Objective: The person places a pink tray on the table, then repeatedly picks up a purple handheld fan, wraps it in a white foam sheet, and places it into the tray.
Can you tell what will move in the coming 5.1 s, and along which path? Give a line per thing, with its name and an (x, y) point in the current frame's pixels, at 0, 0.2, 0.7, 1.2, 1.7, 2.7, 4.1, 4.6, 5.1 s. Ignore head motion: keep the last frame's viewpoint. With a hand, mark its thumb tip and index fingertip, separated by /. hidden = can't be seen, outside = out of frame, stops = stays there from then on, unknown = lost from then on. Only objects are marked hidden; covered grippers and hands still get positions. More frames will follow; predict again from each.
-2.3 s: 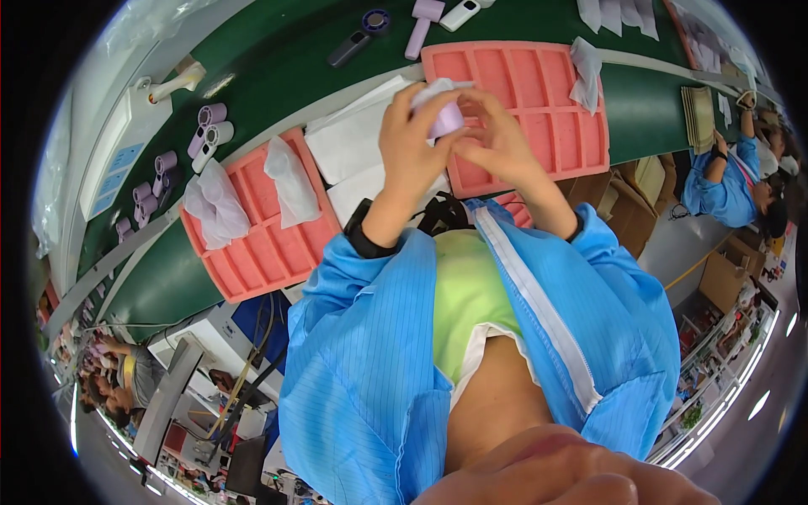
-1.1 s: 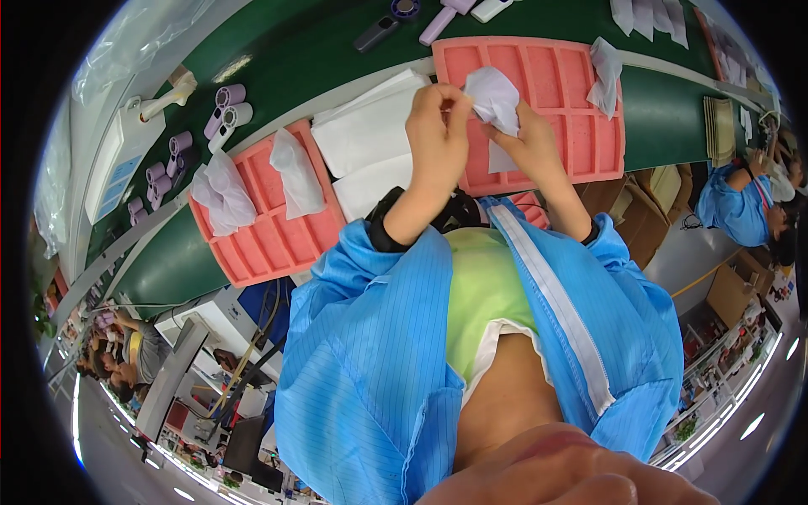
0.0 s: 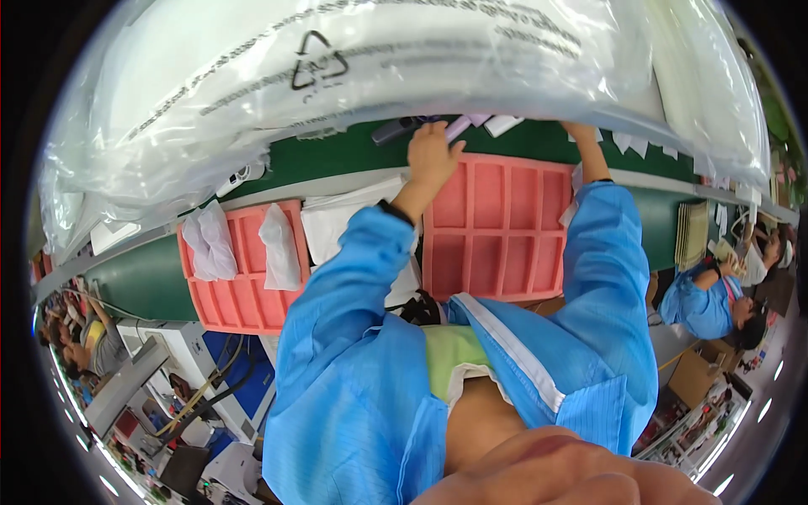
purple handheld fan: (462, 125) (466, 118) (368, 230) (405, 301) (473, 254) (397, 292) (422, 272) (430, 249) (573, 144)
white handheld fan: (502, 124) (499, 121) (443, 211) (434, 215) stops
dark navy handheld fan: (396, 129) (396, 129) (396, 129) (396, 129) (396, 129) (396, 129) (396, 129) (396, 129) (490, 112)
white foam sleeve: hidden hidden hidden hidden (359, 219) (342, 227) (425, 258) (422, 241) (573, 144)
left hand: (456, 144)/(442, 128) (461, 138)/(450, 120) (370, 243)/(360, 224) (395, 279)/(401, 259) (405, 218)/(399, 212) (365, 240)/(368, 236) (437, 270)/(423, 259) (392, 197)/(379, 192) (403, 224)/(394, 217)
right hand: (551, 112)/(559, 95) (524, 116)/(528, 97) (469, 186)/(455, 162) (439, 301)/(423, 255) (489, 269)/(504, 242) (427, 273)/(424, 244) (432, 260)/(448, 232) (453, 246)/(453, 220) (513, 107)/(516, 78)

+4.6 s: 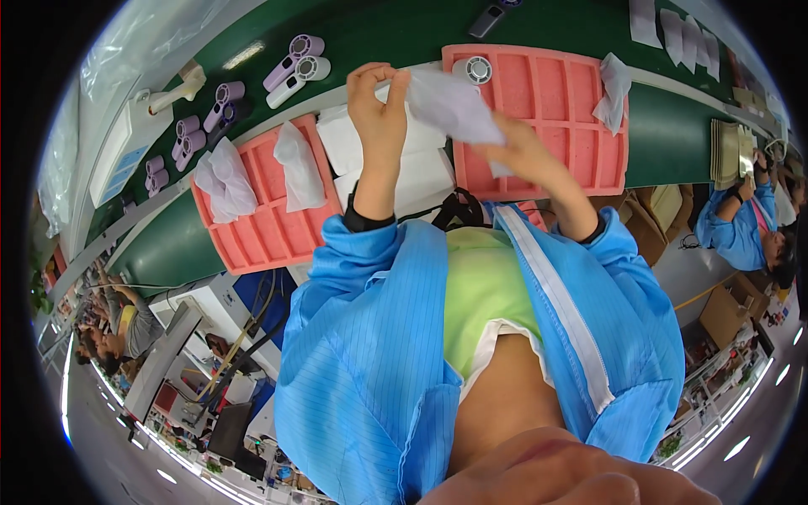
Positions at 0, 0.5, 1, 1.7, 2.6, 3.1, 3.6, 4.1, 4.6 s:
purple handheld fan: (465, 114) (601, 16) stops
white handheld fan: (473, 73) (473, 73) (473, 73) (473, 73) (473, 73) (473, 73) (473, 73) (473, 73) (482, 105)
dark navy handheld fan: (492, 15) (507, 14) (504, 62) (446, 183) (416, 153) (439, 154) (451, 165) (578, 76) (581, 90)
white foam sleeve: (454, 109) (601, 16) stops
white foam sleeve: hidden (383, 122) (382, 127) (374, 144) (413, 139) (452, 141) (448, 156) (578, 76) (581, 90)
left hand: (415, 83)/(401, 79) (430, 123)/(420, 117) (412, 122)/(409, 121) (410, 142)/(409, 140) (440, 177)/(438, 151) (435, 181)/(420, 158) (419, 123)/(408, 117) (430, 121)/(419, 115) (417, 119)/(413, 117)
right hand: (487, 133)/(485, 107) (531, 9)/outside (530, 69)/(527, 38) (491, 173)/(501, 134) (433, 146)/(447, 96) (445, 174)/(447, 134) (458, 174)/(458, 147) (566, 84)/(576, 63) (506, 96)/(491, 69)

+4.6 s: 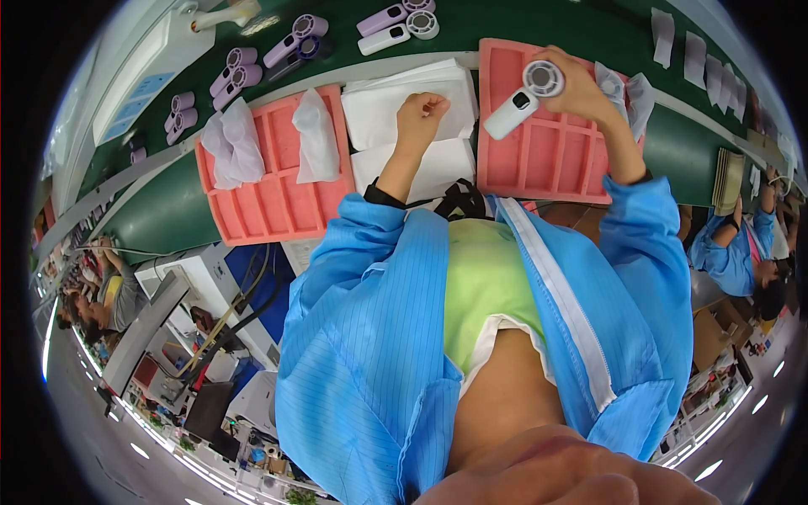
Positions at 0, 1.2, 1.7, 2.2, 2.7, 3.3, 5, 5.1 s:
white handheld fan: (524, 98) (428, 146) (395, 129) (307, 157) (314, 123) (325, 126) (316, 132) (316, 132)
pair of wrapped purple fans: (232, 145) (232, 145) (232, 145) (221, 149) (233, 138) (248, 107) (648, 34) (648, 34)
wrapped white fan: (316, 136) (316, 136) (316, 136) (316, 136) (281, 141) stops
white handheld fan: (398, 33) (398, 33) (398, 33) (398, 33) (398, 33) (398, 33) (522, 109) (513, 117)
white foam sleeve: (410, 104) (436, 127) (406, 120) (312, 153) (314, 123) (325, 126) (316, 132) (316, 132)
left hand: (447, 104)/(443, 101) (435, 153)/(434, 131) (391, 148)/(363, 137) (256, 139)/(232, 143) (265, 131)/(230, 132) (279, 130)/(247, 101) (453, 110)/(449, 105) (453, 111)/(448, 107)
right hand: (542, 96)/(532, 67) (442, 146)/(458, 97) (425, 141)/(428, 107) (314, 179)/(318, 180) (288, 154)/(282, 136) (320, 127)/(322, 93) (542, 130)/(551, 94) (533, 134)/(541, 97)

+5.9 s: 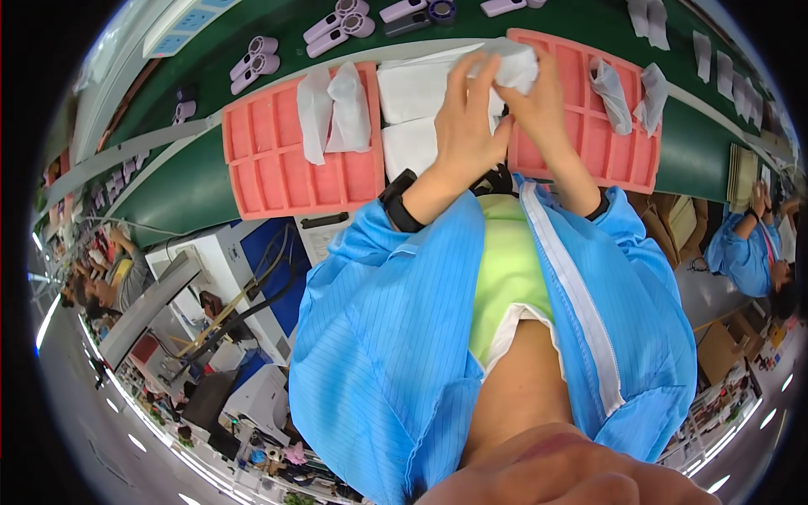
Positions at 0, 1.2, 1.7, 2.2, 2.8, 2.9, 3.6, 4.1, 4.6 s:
white handheld fan: (508, 66) (379, 123) (284, 103) (284, 118) stops
purple handheld fan: (510, 4) (510, 4) (510, 4) (559, 13) (507, 88) (502, 93) (524, 73) (548, 49) outside
white foam sleeve: (508, 63) (379, 123) (284, 102) (284, 118) stops
white foam sleeve: hidden hidden hidden (435, 87) (476, 91) (479, 78) (525, 61) (550, 45) outside
left hand: (511, 111)/(505, 78) (373, 108)/(363, 95) (296, 102)/(267, 100) (490, 101)/(483, 95) (478, 84)/(479, 87) (478, 79)/(481, 81) (525, 88)/(529, 59) (541, 80)/(533, 63) (492, 78)/(483, 70)
right hand: (499, 92)/(522, 43) (420, 154)/(414, 125) (582, 28)/(588, 10) (570, 21)/(573, 1) (509, 107)/(524, 75) (495, 107)/(509, 70) (530, 106)/(547, 65) (530, 99)/(540, 75) (573, 21)/(585, 14)

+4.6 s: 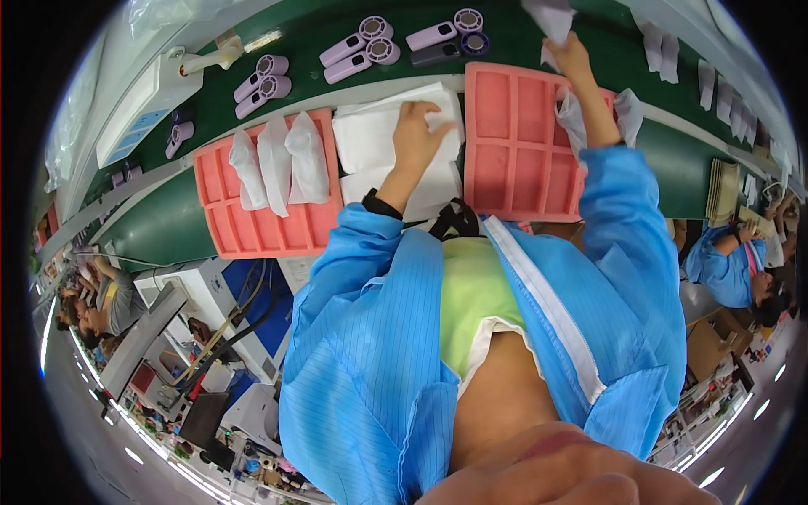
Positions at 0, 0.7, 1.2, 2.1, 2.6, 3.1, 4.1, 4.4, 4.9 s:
purple handheld fan: (550, 20) (618, 36) stops
purple handheld fan: (444, 29) (491, 55) (441, 155) (466, 128) (466, 101) (527, 26) (592, 26) stops
dark navy handheld fan: (451, 50) (451, 50) (451, 50) (451, 50) (451, 50) (451, 50) (454, 150) (441, 129) (449, 158)
white foam sleeve: (550, 20) (618, 36) stops
white foam sleeve: hidden (392, 136) (425, 137) (477, 125) (467, 97) (527, 26) (592, 26) stops
white foam sleeve: hidden hidden hidden hidden hidden (391, 129) (409, 116) (438, 108) (453, 133)
left hand: (442, 121)/(433, 113) (425, 130)/(421, 128) (427, 131)/(430, 136) (464, 182)/(462, 144) (479, 120)/(456, 110) (435, 120)/(423, 115) (435, 136)/(438, 138) (447, 154)/(448, 148) (464, 165)/(463, 135)
right hand: (535, 44)/(549, 34) (510, 65)/(508, 35) (441, 167)/(443, 124) (464, 170)/(465, 135) (468, 136)/(480, 104) (522, 56)/(530, 46) (456, 163)/(454, 119) (448, 154)/(458, 101) (458, 177)/(469, 123)

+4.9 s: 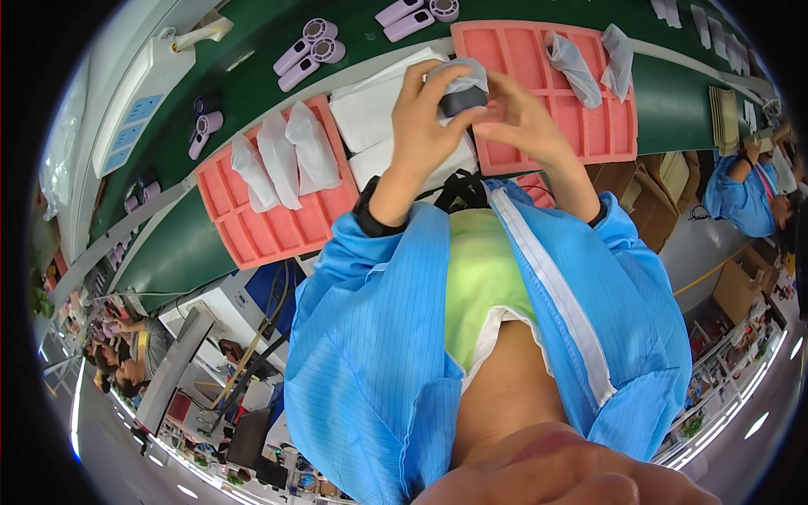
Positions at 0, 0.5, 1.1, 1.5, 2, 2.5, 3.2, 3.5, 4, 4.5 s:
dark navy handheld fan: (574, 69) (574, 69) (577, 70) (573, 44) (539, 52) stops
dark navy handheld fan: (462, 93) (492, 67) (603, 48) (591, 45) (592, 55) stops
purple handheld fan: (422, 18) (422, 18) (422, 18) (422, 18) (422, 18) (498, 27) (433, 114) (442, 89) (455, 65) (462, 80)
white foam sleeve: (574, 69) (574, 69) (577, 70) (573, 44) (539, 52) stops
white foam sleeve: (460, 78) (489, 69) (602, 49) (591, 46) (592, 55) stops
white foam sleeve: hidden hidden hidden hidden (396, 97) (395, 106) (409, 92) (412, 74) (449, 62) (465, 73)
left hand: (476, 110)/(470, 78) (491, 92)/(470, 82) (567, 78)/(560, 79) (571, 67)/(565, 56) (441, 112)/(427, 99) (440, 98)/(430, 96) (413, 91)/(417, 91) (429, 99)/(423, 97) (455, 110)/(442, 89) (463, 106)/(441, 84)
right hand: (473, 125)/(473, 71) (482, 109)/(486, 78) (591, 72)/(605, 65) (565, 80)/(581, 63) (496, 18)/outside (508, 33)/(518, 8) (440, 122)/(432, 89) (441, 103)/(439, 49) (444, 88)/(452, 40) (469, 106)/(462, 79)

